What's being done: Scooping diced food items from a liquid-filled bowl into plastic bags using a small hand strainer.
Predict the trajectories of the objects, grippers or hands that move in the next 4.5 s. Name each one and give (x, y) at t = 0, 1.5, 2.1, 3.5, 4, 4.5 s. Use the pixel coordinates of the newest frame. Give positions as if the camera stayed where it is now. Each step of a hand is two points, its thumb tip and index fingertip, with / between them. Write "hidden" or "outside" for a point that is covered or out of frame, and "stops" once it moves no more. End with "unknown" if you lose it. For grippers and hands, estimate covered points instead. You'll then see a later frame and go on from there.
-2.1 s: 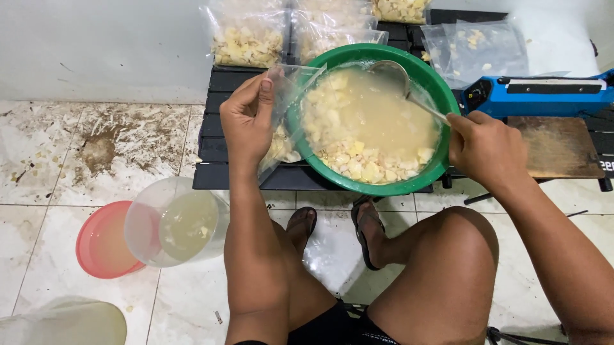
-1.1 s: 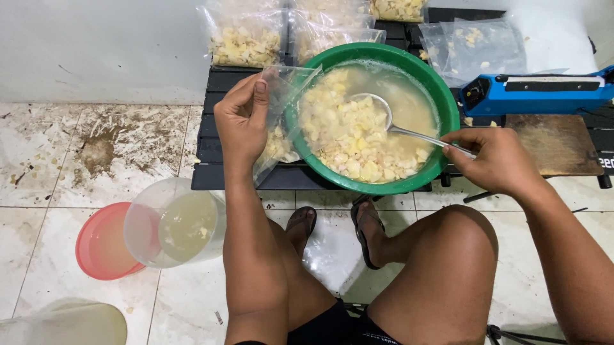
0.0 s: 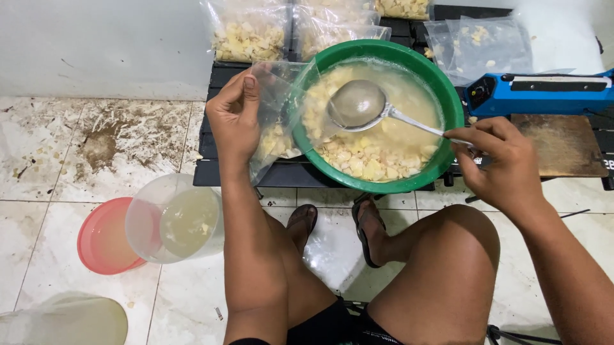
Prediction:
small metal hand strainer: (368, 107) (365, 151) (373, 141) (401, 111) (391, 100) (379, 123)
right hand: (461, 152)/(453, 133) (471, 146)/(452, 136) (466, 126)/(450, 120) (503, 145)/(489, 135) (467, 140)/(459, 127) (454, 147)/(448, 141)

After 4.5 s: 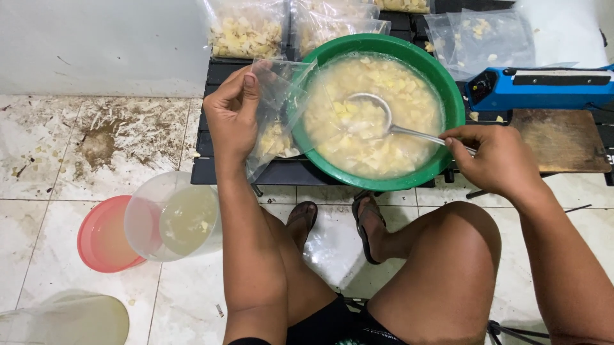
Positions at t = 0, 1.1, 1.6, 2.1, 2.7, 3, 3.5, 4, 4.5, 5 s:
small metal hand strainer: (380, 121) (373, 111) (385, 116) (372, 131) (374, 129) (372, 131) (375, 126) (376, 128) (372, 126) (389, 103)
right hand: (456, 145)/(451, 139) (457, 137)/(452, 131) (466, 154)/(462, 138) (446, 160)/(442, 147) (451, 164)/(447, 151) (448, 165)/(443, 155) (450, 163)/(444, 151) (453, 165)/(446, 151) (449, 163)/(443, 150) (476, 147)/(473, 129)

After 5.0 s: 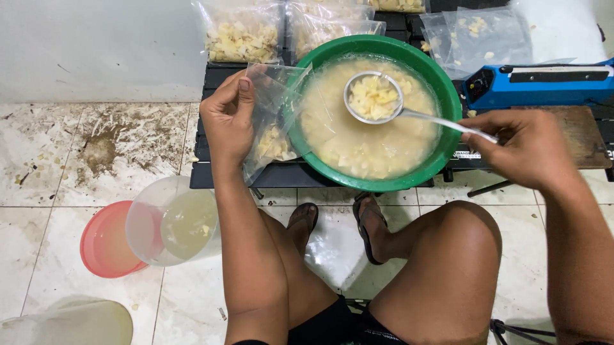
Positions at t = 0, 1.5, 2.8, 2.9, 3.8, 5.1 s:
small metal hand strainer: (384, 103) (395, 93) (406, 78) (414, 61) (428, 50) (387, 83)
right hand: (472, 144)/(469, 127) (461, 151)/(460, 140) (470, 146)/(472, 141) (476, 140)/(478, 134) (472, 140)/(472, 135) (444, 149)/(444, 144)

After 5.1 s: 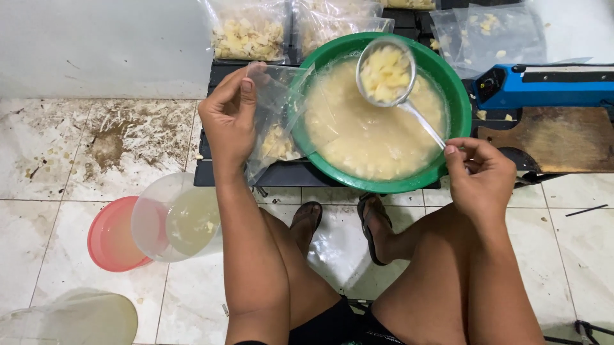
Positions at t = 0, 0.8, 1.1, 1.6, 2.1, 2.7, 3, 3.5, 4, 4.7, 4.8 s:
small metal hand strainer: (392, 82) (396, 84) (398, 79) (395, 86) (399, 86) (404, 83) (402, 85) (408, 81) (402, 91) stops
left hand: (256, 81)/(260, 67) (275, 99)/(280, 96) (248, 68)/(250, 70) (271, 93)/(279, 93) (283, 87)/(291, 85) (271, 75)/(282, 72) (264, 92)/(290, 59) (258, 79)/(268, 63) (255, 90)/(288, 58) (257, 81)/(265, 63) (258, 78)/(263, 62)
right hand: (451, 150)/(451, 145) (451, 153)/(450, 148) (452, 149)/(452, 146) (451, 153)/(450, 148) (454, 154)/(453, 150) (457, 153)/(457, 149) (456, 154)/(456, 149) (460, 154)/(460, 149) (453, 157)/(452, 152) stops

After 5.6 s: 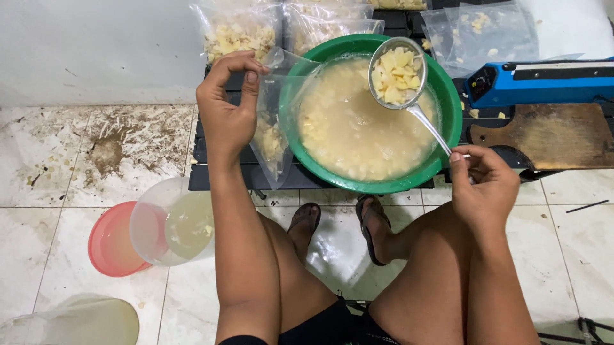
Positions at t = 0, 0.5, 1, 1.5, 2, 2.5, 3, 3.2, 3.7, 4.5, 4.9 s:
small metal hand strainer: (403, 83) (400, 85) (403, 86) (394, 92) (394, 93) (395, 93) (394, 94) (396, 92) (398, 92) (395, 99) (398, 94)
clear plastic bag partly filled with diced food: (275, 117) (273, 115) (267, 124) (268, 136) (241, 113) (230, 129) (270, 131) stops
left hand: (259, 73)/(262, 75) (247, 70)/(249, 73) (238, 81)/(241, 79) (278, 93)/(262, 89) (226, 69)/(227, 72) (220, 74)/(227, 69) (304, 129)/(295, 99) (274, 122)/(270, 99) (246, 93)/(251, 89) (244, 97)/(255, 92) (249, 97)/(257, 92)

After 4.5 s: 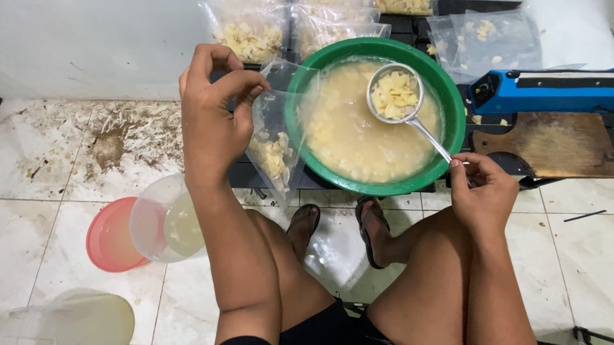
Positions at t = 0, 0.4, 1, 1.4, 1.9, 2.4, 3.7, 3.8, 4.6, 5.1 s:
small metal hand strainer: (401, 102) (405, 97) (319, 51) (301, 95) (282, 114) (285, 106) (295, 109) (300, 118) (302, 109) (324, 50)
clear plastic bag partly filled with diced food: (277, 128) (276, 129) (260, 141) (255, 148) (253, 151) (251, 149) (252, 152) (252, 154) (253, 153) (251, 146)
left hand: (254, 94)/(266, 89) (259, 94)/(267, 90) (259, 91)/(263, 87) (250, 92)/(259, 87) (258, 93)/(266, 92) (257, 94)/(264, 92) (267, 103)/(271, 106) (267, 107)/(273, 108) (272, 107)/(269, 107) (265, 99)/(263, 101)
right hand: (457, 165)/(458, 158) (458, 162)/(462, 156) (433, 82)/(436, 68) (416, 81)/(411, 66) (379, 95)/(368, 91) (386, 82)/(376, 82) (387, 75)/(378, 68) (391, 77)/(372, 75) (390, 75)/(377, 73) (438, 52)/(432, 46)

